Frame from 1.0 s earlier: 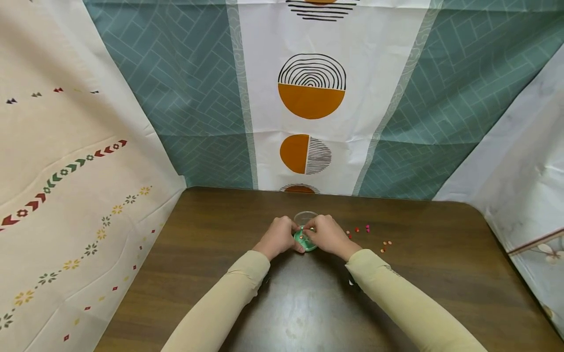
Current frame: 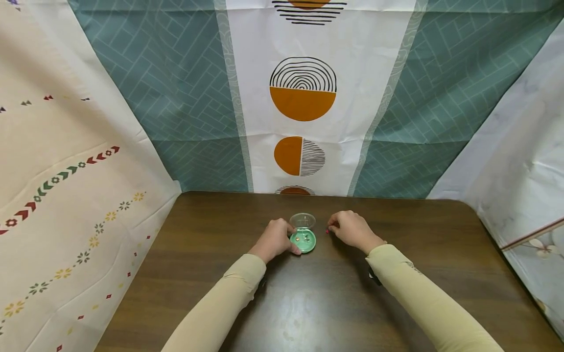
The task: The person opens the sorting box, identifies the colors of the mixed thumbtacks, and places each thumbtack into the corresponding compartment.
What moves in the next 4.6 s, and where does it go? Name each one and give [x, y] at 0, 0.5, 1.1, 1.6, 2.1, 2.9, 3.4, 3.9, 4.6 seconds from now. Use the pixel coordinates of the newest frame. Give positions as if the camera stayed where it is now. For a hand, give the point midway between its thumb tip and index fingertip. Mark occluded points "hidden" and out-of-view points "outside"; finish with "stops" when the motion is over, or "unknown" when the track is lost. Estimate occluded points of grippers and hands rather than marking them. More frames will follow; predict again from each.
peach thumbtack: [330, 231] hidden hidden hidden [330, 233] [316, 232] [302, 233] hidden hidden
right hand: [327, 229] [326, 230] [326, 234] [327, 235] [328, 235] [313, 234] [299, 236] [293, 239] [292, 241]

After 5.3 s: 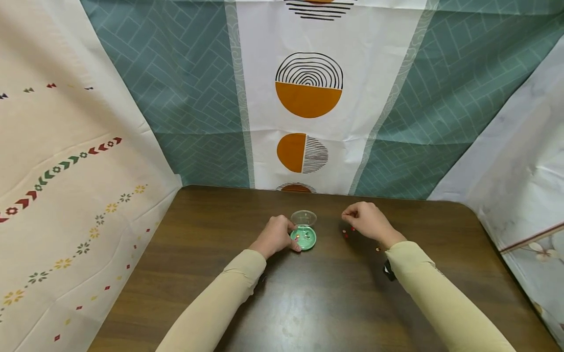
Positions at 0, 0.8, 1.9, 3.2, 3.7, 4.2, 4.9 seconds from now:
peach thumbtack: [344, 231] [344, 231] hidden [340, 224] [325, 222] [304, 230] [298, 231]
right hand: [340, 219] [344, 236] unknown

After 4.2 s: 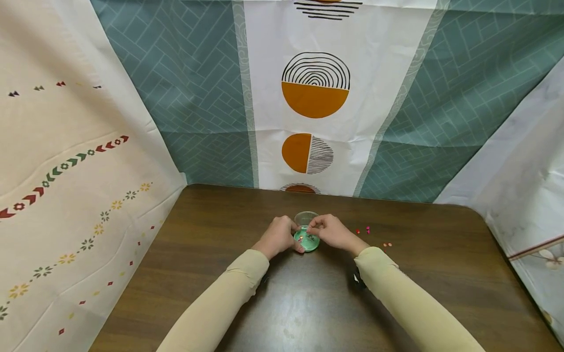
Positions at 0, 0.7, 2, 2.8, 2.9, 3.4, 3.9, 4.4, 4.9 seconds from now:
right hand: [306, 232] [300, 234] [303, 233] [345, 211] [354, 209] [373, 225] [371, 229] stops

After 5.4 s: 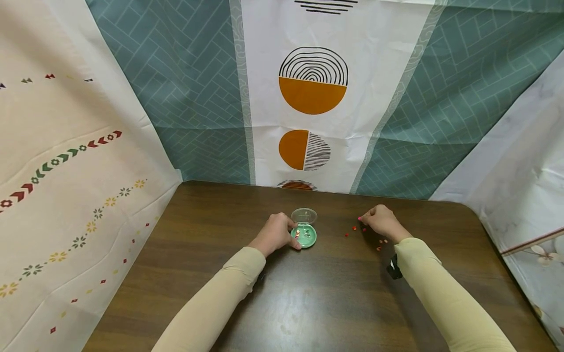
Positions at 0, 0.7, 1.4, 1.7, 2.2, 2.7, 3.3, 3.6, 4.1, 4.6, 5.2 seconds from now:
pink thumbtack: [360, 219] [338, 206] [316, 218] [303, 230] stops
right hand: [361, 221] [337, 207] [315, 219] [303, 231] [298, 233] [298, 233] [300, 234] [299, 234] [301, 233] [339, 213] [365, 227]

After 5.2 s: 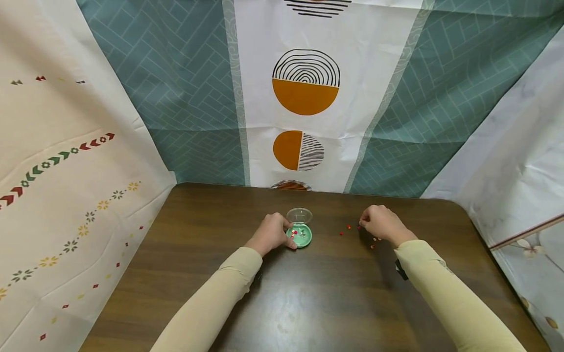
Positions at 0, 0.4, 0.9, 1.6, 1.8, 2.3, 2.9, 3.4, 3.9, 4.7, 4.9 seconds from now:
pink thumbtack: [360, 228] [360, 228] [359, 227] [359, 226] [361, 221] [356, 227] [358, 228] [356, 228] [350, 221] [322, 218] [309, 225]
right hand: [358, 226] [359, 229] [358, 228] [359, 228] [359, 223] [354, 228] [357, 231] [355, 229] [349, 221] [320, 219] [308, 227]

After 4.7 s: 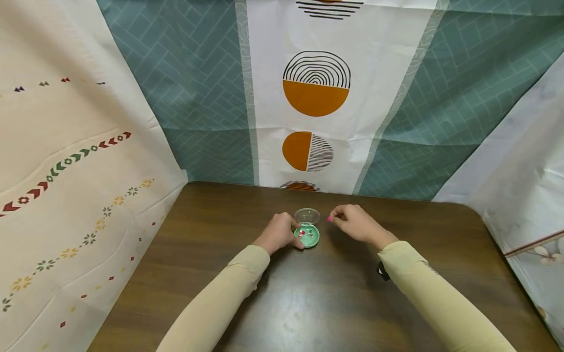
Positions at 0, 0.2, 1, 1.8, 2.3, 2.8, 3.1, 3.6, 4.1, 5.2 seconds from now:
pink thumbtack: [330, 219] [317, 225] [302, 233] stops
right hand: [328, 220] [315, 227] [302, 233] [302, 235] [312, 228] [340, 216] [351, 219] [356, 227] [356, 229] [353, 222]

